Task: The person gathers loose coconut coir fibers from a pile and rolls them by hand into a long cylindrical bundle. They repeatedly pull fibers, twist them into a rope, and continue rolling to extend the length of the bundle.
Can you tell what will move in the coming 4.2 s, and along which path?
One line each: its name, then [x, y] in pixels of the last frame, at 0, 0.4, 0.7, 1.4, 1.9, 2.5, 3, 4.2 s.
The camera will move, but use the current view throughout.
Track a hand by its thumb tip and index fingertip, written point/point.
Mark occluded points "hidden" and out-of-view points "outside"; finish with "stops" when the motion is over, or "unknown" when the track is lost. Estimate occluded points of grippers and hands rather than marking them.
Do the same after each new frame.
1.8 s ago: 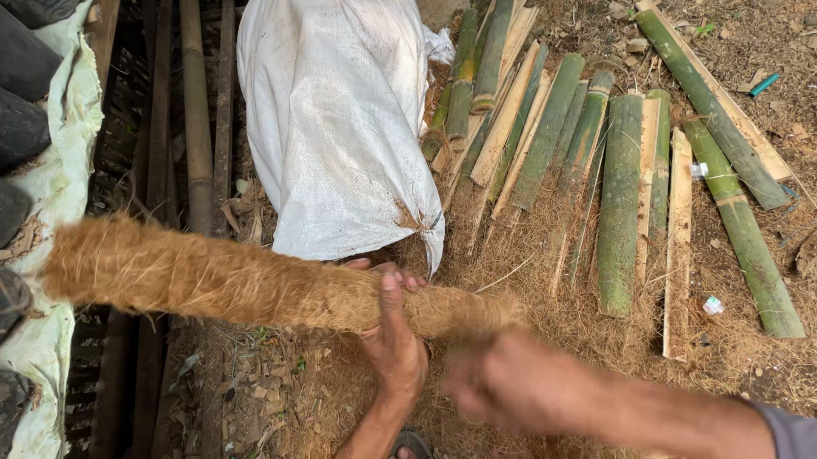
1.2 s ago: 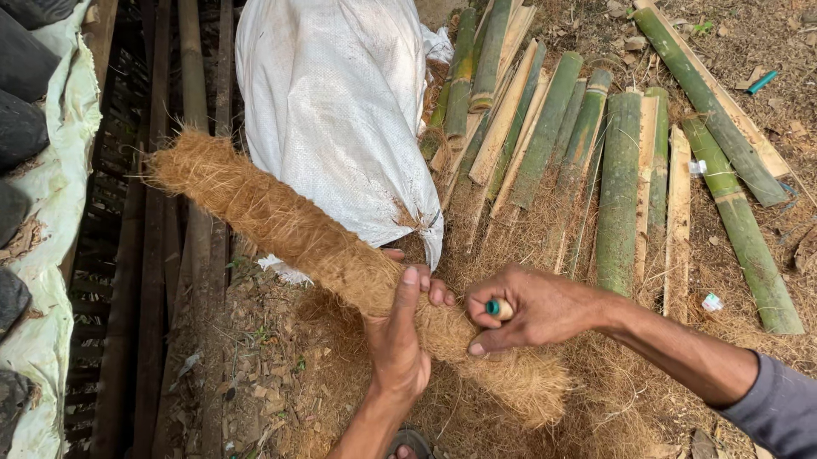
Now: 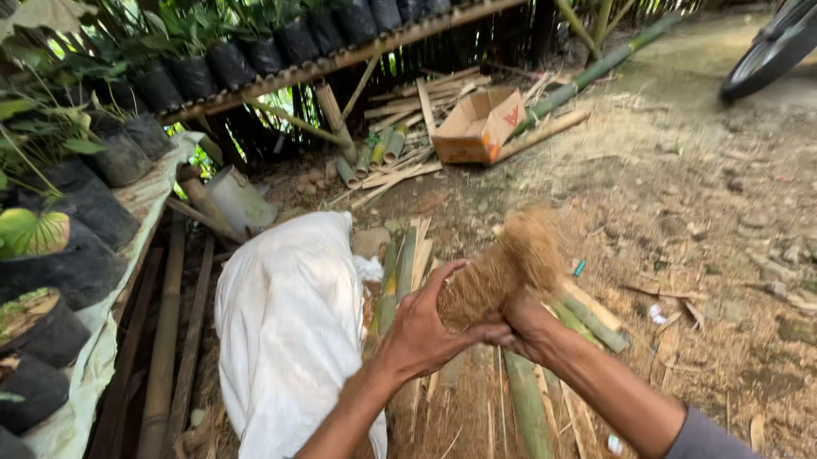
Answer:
coir-wrapped pole: [472, 296] [485, 344] [495, 396] [479, 383] [489, 394] [526, 423] [551, 431] [529, 396]
thread spool with teal core: hidden hidden hidden [496, 401] [471, 453] [502, 422] [523, 401] [503, 404]
left hand: [496, 344]/[459, 262] [499, 333]/[493, 318] [516, 390]/[501, 351] [500, 391]/[467, 357] [510, 403]/[507, 394] [451, 388]/[495, 399] [506, 380]/[530, 372] [471, 382]/[511, 387]
right hand: [494, 272]/[486, 302] [506, 319]/[506, 341] [515, 356]/[525, 373] [482, 408]/[493, 410] outside [533, 364]/[523, 362] [536, 387]/[517, 368] [500, 425]/[478, 382]

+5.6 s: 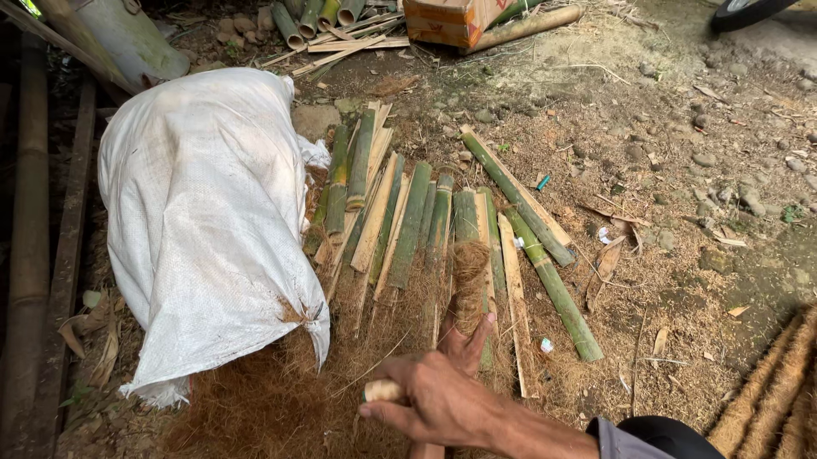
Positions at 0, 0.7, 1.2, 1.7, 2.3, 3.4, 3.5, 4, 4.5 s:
coir-wrapped pole: [470, 312] [500, 368] [459, 362] [462, 359] [462, 359] [483, 363] [483, 356] [471, 330] [476, 341]
thread spool with teal core: [382, 391] [528, 234] [518, 261] [521, 257] [531, 275] [509, 277] [509, 278] [522, 270] [507, 277]
left hand: [472, 340]/[481, 333] [515, 371]/[524, 355] [473, 330]/[487, 294] [489, 322]/[490, 285] [487, 294]/[489, 301] [526, 332]/[481, 279] [521, 316]/[479, 280] [495, 299]/[464, 285] [502, 297]/[469, 293]
right hand: [371, 406]/[389, 398] [511, 247]/[525, 250] [496, 279]/[504, 273] [497, 276]/[507, 274] [513, 312]/[492, 284] [488, 305]/[481, 303] [485, 305]/[483, 305] [492, 299]/[499, 294] [487, 320]/[496, 300]

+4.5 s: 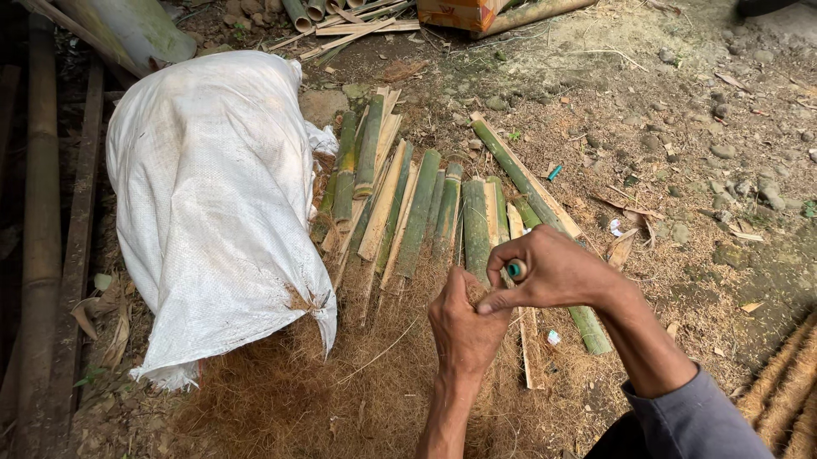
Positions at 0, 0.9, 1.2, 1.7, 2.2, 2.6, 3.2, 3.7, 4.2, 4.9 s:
coir-wrapped pole: [483, 331] [488, 325] [473, 322] [476, 321] [554, 370] [540, 352] [478, 331] [503, 329] [506, 333] [492, 336]
thread spool with teal core: [516, 269] [507, 267] [531, 258] [518, 300] [497, 307] [496, 287] hidden hidden hidden [542, 298]
left hand: [510, 289]/[476, 284] [515, 301]/[476, 276] [498, 295]/[467, 275] [517, 292]/[485, 278] [587, 384]/[560, 329] [575, 370]/[539, 315] [507, 312]/[459, 286] [530, 324]/[507, 285] [520, 325]/[514, 295] [504, 306]/[485, 289]
right hand: [494, 312]/[504, 291] [486, 289]/[496, 293] [508, 283]/[511, 272] [509, 323]/[516, 316] [491, 334]/[503, 321] [479, 319]/[502, 303] [489, 280]/[508, 293] [508, 282]/[499, 289] [514, 291]/[500, 290] [520, 316]/[546, 322]

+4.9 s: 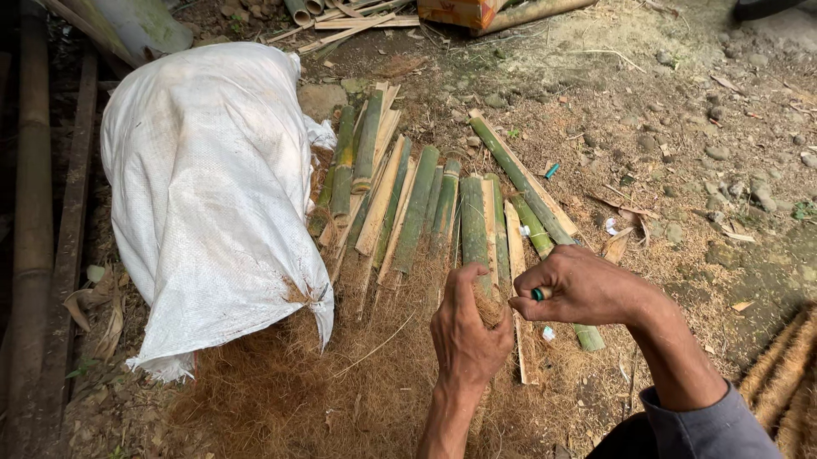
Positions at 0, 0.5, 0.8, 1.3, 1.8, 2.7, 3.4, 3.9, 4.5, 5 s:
coir-wrapped pole: [489, 331] [472, 349] [470, 356] [472, 359] [519, 394] [516, 377] [466, 353] [546, 394] [519, 366] [513, 333]
thread spool with teal core: [539, 295] [536, 291] [532, 296] [525, 310] [507, 325] [497, 278] [513, 294] [456, 359] [484, 294] hidden
left hand: [501, 302]/[482, 285] [497, 309]/[477, 298] [500, 298]/[474, 269] [496, 310]/[483, 276] [586, 365]/[574, 334] [533, 355]/[533, 345] [493, 317]/[480, 289] [581, 376]/[567, 340] [544, 382]/[549, 338] [529, 323]/[496, 264]
right hand: [517, 312]/[542, 318] [515, 313]/[532, 316] [513, 309]/[523, 310] [517, 320]/[500, 318] [494, 333]/[505, 322] [476, 297]/[503, 298] [503, 305]/[509, 305] [458, 359]/[464, 345] [465, 318]/[473, 319] [544, 293]/[526, 262]

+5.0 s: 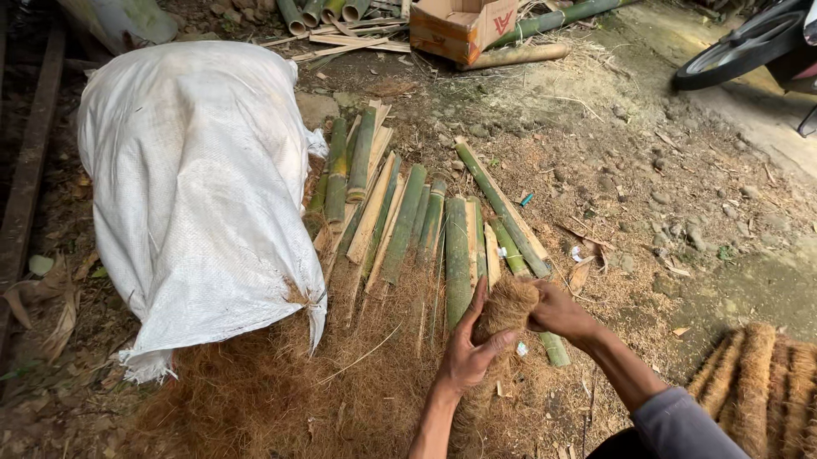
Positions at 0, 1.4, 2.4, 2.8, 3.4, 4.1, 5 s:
coir-wrapped pole: [495, 344] [479, 347] [479, 344] [465, 338] [455, 339] [449, 329] [533, 343]
thread spool with teal core: hidden hidden hidden [472, 310] [480, 334] [442, 392] [401, 423]
left hand: [510, 335]/[481, 279] [501, 331]/[469, 286] [502, 331]/[452, 281] [472, 318]/[447, 276] [479, 315]/[438, 288] [471, 306]/[440, 296] [557, 363]/[544, 336]
right hand: [520, 309]/[504, 280] [482, 323]/[488, 313] [478, 316]/[467, 293] [481, 308]/[475, 286] [481, 340]/[481, 328] [421, 418]/[431, 422] [415, 457]/[449, 430]

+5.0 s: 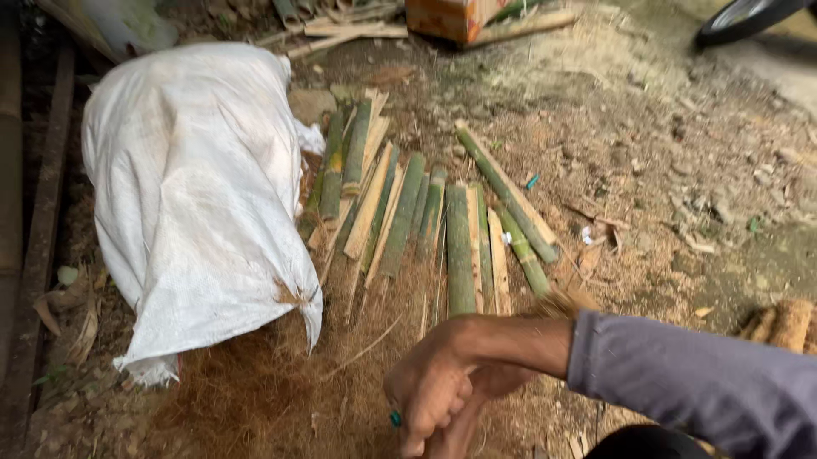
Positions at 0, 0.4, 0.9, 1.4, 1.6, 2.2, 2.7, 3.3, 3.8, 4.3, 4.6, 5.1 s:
coir-wrapped pole: [536, 331] [551, 369] [490, 324] [505, 363] [530, 357] [482, 319] [502, 302] [492, 296] [491, 300] [500, 302] [496, 300] [465, 297]
thread spool with teal core: [397, 418] [483, 247] [564, 324] [521, 326] [517, 273] [527, 283] [533, 290] [502, 287] [509, 290] [518, 285] [523, 282] [531, 277]
left hand: [560, 351]/[549, 323] [576, 390]/[573, 363] [510, 338]/[506, 322] [563, 376]/[559, 334] [556, 373]/[561, 328] [501, 299]/[477, 255] [523, 292]/[503, 258] [533, 323]/[503, 273] [528, 321]/[495, 259] [509, 319]/[480, 258] [494, 300]/[480, 264] [489, 274]/[484, 271]
right hand: [412, 451]/[445, 424] [475, 273]/[505, 275] [538, 325]/[543, 338] [526, 354]/[536, 354] [503, 295]/[525, 301] [519, 319]/[517, 309] [533, 303]/[538, 284] [520, 300]/[510, 284] [510, 303]/[502, 280] [497, 318]/[488, 266] [512, 288]/[499, 278] [528, 302]/[525, 277]

